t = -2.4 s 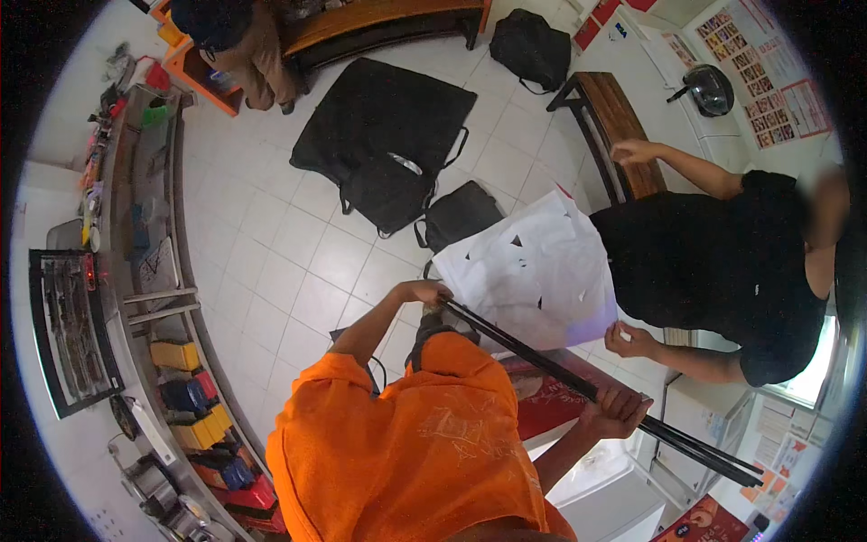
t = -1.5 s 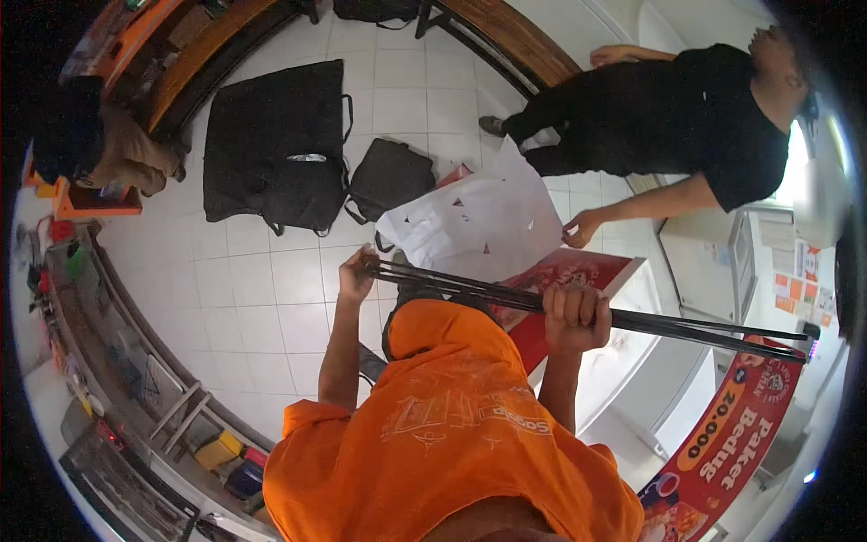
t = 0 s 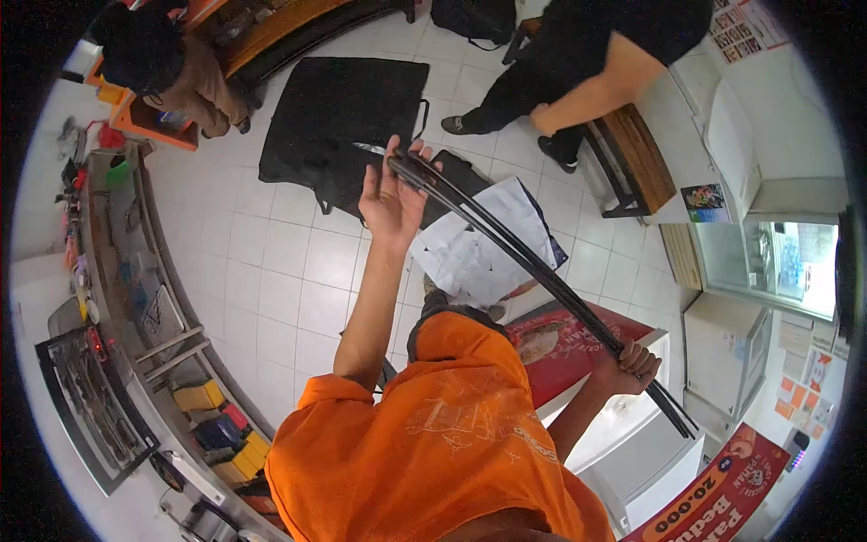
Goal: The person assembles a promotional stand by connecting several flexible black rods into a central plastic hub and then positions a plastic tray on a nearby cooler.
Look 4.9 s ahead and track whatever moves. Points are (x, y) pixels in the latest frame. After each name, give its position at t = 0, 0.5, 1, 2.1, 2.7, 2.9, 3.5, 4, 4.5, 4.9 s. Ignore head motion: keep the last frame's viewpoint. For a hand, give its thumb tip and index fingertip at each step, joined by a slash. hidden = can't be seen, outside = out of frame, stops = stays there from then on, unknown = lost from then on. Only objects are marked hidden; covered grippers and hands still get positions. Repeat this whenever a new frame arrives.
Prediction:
bundle of black rods: (545, 275) (536, 260) (538, 289) (546, 320) (572, 344) (575, 344) (599, 338) (584, 263) (617, 228) (638, 232)
small clear plastic bag: hidden hidden hidden (623, 403) (623, 403) (623, 403) (623, 403) (623, 403) (626, 405) (675, 417)
left hand: (372, 166)/(398, 138) (376, 164)/(395, 132) (389, 172)/(407, 183) (384, 211)/(417, 221) (387, 217)/(417, 221) (402, 222)/(424, 226) (466, 274)/(468, 271) (515, 295)/(494, 299) (556, 284)/(539, 287) (580, 289)/(563, 294)
right hand: (661, 356)/(640, 374) (654, 348)/(640, 366) (662, 352)/(646, 367) (663, 341)/(643, 359) (661, 365)/(640, 380) (655, 361)/(635, 378) (591, 315)/(577, 331) (609, 339)/(610, 333) (626, 400)/(629, 400) (680, 433)/(683, 416)

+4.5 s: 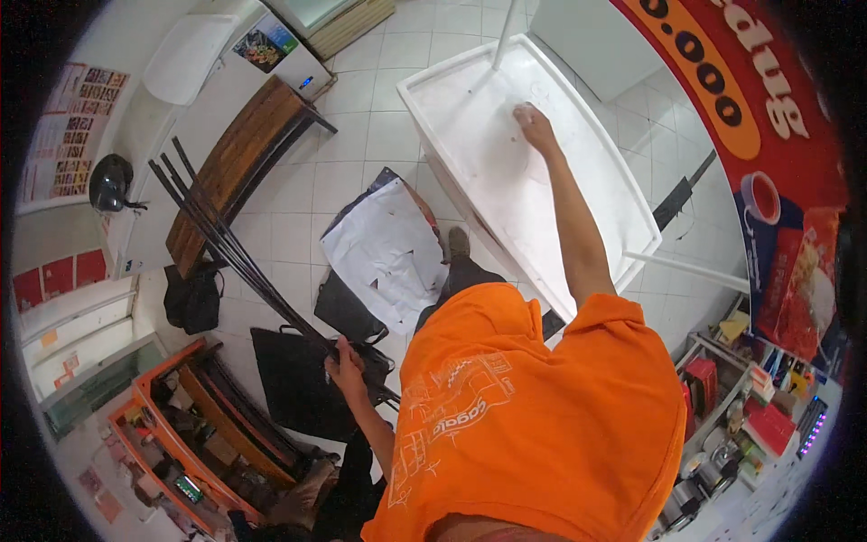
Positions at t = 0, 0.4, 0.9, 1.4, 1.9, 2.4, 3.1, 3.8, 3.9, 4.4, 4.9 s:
bundle of black rods: (268, 291) (256, 281) (253, 290) (254, 286) (257, 276) (265, 260) (319, 304) (361, 344) (378, 358) (414, 411) (398, 395)
small clear plastic bag: (518, 115) (492, 86) (485, 75) (509, 69) (513, 58) (496, 112) (487, 166) (487, 166) (487, 166) (487, 166) hidden
left hand: (338, 340)/(345, 358) (333, 321)/(340, 345) (332, 326)/(340, 349) (334, 324)/(341, 345) (337, 317)/(342, 341) (342, 310)/(348, 330) (348, 329)/(359, 351) (375, 352)/(384, 364) (389, 364)/(398, 374) (423, 409)/(428, 419) (403, 392)/(416, 398)
right hand: (510, 117)/(513, 106) (525, 60)/(494, 58) (499, 65)/(488, 32) (522, 56)/(511, 21) (575, 35)/(511, 22) (507, 94)/(502, 95) (497, 164)/(495, 152) (447, 228)/(441, 216) (446, 244)/(440, 233) (401, 275)/(398, 267) (392, 243)/(392, 240)

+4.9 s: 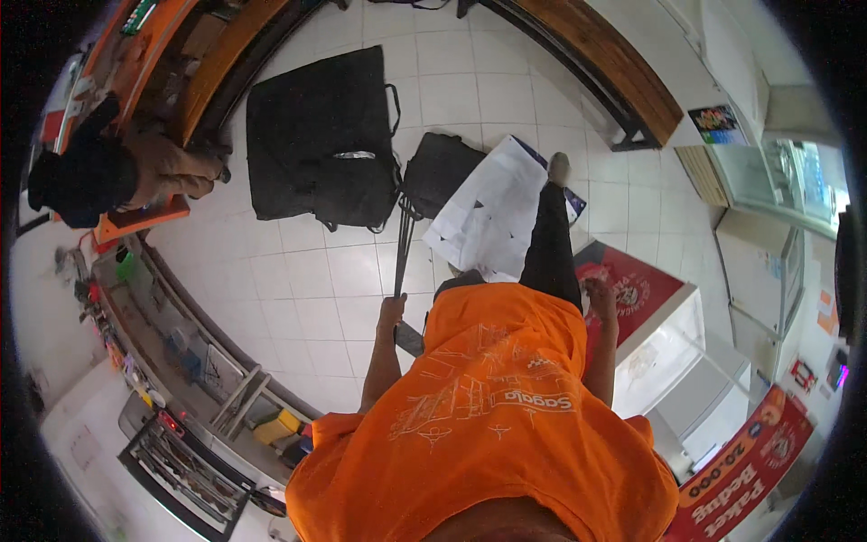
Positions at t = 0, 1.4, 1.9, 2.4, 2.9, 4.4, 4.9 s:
bundle of black rods: (398, 287) (476, 175) (518, 134) (546, 100) (538, 109) (459, 135) (441, 160)
black plastic hub: hidden hidden hidden (359, 146) (370, 138) stops
left hand: (407, 292)/(404, 308) (489, 167)/(501, 174) (499, 111)/(514, 105) (505, 58)/(513, 51) (488, 77)/(490, 66) (418, 140)/(420, 130) (405, 160)/(411, 148)
right hand: (590, 286)/(588, 282) (479, 31)/(477, 35) (367, 82)/(366, 83) (359, 144)/(354, 149) (366, 135)/(368, 135) (374, 125)/(366, 133) (375, 129)/(370, 144)

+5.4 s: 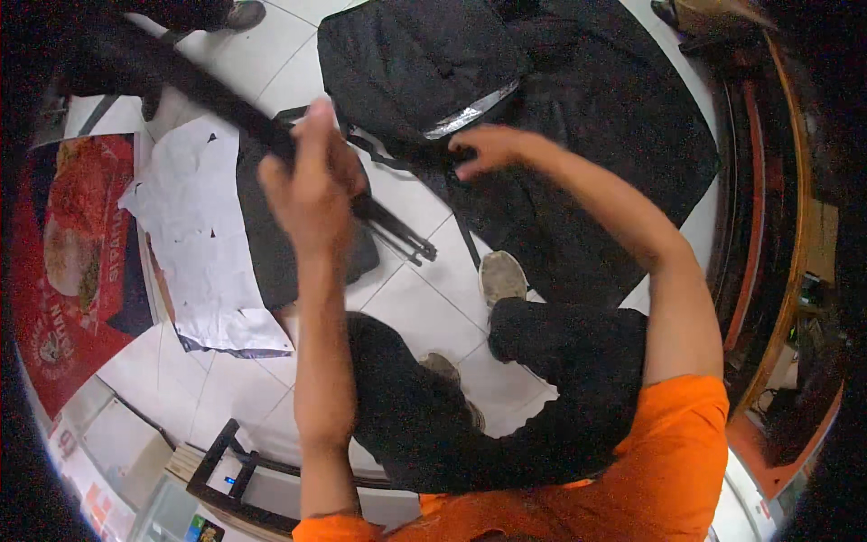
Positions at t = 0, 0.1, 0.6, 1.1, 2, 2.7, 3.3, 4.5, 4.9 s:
bundle of black rods: (271, 135) (331, 122) (596, 208) (613, 203) (563, 206) stops
black plastic hub: (457, 157) (455, 186) (455, 186) (455, 186) (463, 174) (456, 172) (494, 183) (282, 261) (214, 271)
thin black rod: hidden hidden hidden hidden (649, 171) (669, 204) (696, 202) (556, 211) (536, 216)
left hand: (313, 109)/(323, 150) (367, 104)/(378, 145) (618, 175)/(604, 150) (546, 210)/(536, 187) (455, 180)/(456, 153) (445, 164)/(427, 137) (483, 171)/(467, 138) (312, 165)/(302, 77) (248, 183)/(250, 95)
right hand: (459, 177)/(447, 156) (429, 116)/(418, 124) (580, 84)/(574, 93) (593, 165)/(591, 167) (637, 173)/(622, 176) (811, 151)/(796, 134) (824, 214)/(817, 219) (634, 297)/(632, 269) (609, 315)/(606, 290)

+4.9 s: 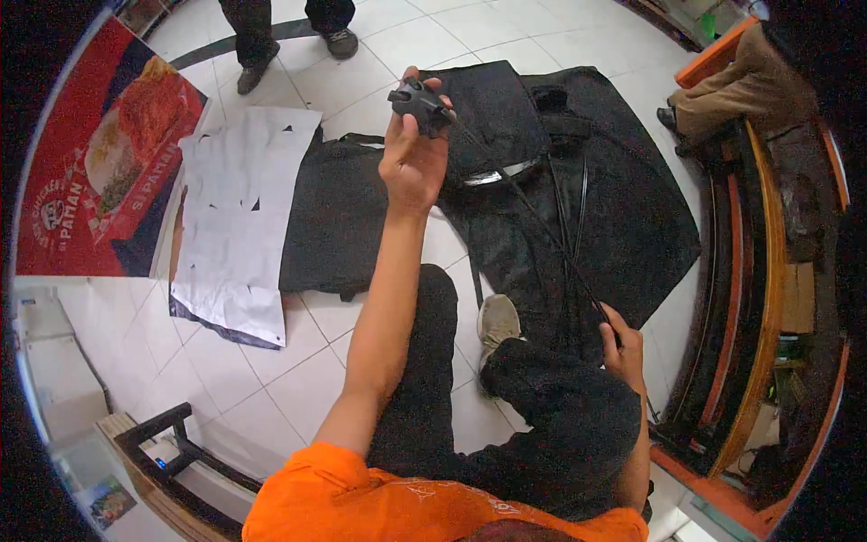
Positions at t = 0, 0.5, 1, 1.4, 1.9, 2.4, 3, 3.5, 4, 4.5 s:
black plastic hub: (421, 106) (412, 109) (409, 113) (419, 111) (420, 113) (475, 131) (486, 145) (585, 196) (634, 201) (685, 102)
thin black rod: (553, 237) (550, 236) (545, 241) (534, 240) (551, 239) (573, 250) (583, 227) (633, 201) (658, 205) (696, 177)
left hand: (404, 113)/(413, 76) (406, 114)/(415, 82) (401, 119)/(413, 83) (408, 115)/(423, 85) (422, 119)/(430, 83) (475, 137)/(482, 97) (472, 162)/(490, 125) (568, 230)/(553, 167) (609, 238)/(588, 168) (674, 124)/(644, 99)
right hand: (604, 324)/(602, 302) (606, 324)/(605, 302) (599, 337)/(599, 318) (589, 349)/(584, 334) (606, 337)/(608, 313) (603, 319)/(608, 305) (617, 273)/(615, 261) (580, 249)/(601, 230) (563, 352)/(574, 345) (552, 347)/(556, 344)

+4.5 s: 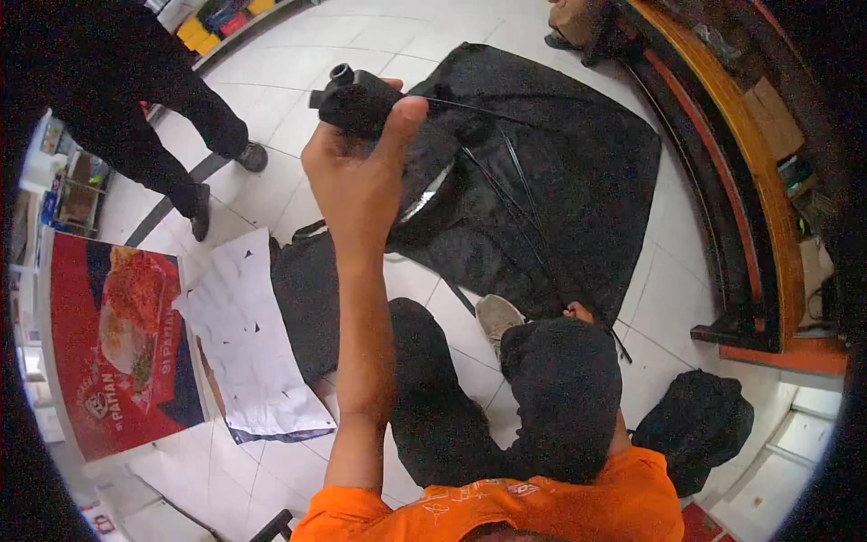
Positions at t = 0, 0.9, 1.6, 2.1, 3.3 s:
black plastic hub: (358, 103) (301, 45) outside (253, 10) outside
thin black rod: (494, 115) (454, 83) (467, 69) (464, 87) (476, 78)
thin black rod: (558, 287) hidden (614, 276) (668, 286) (737, 283)
left hand: (418, 99)/(396, 95) (300, 15)/(333, 42) outside outside outside
right hand: (564, 311)/(568, 306) (596, 312)/(596, 317) (650, 329)/(653, 337) (694, 312)/(707, 314) (747, 290)/(753, 284)

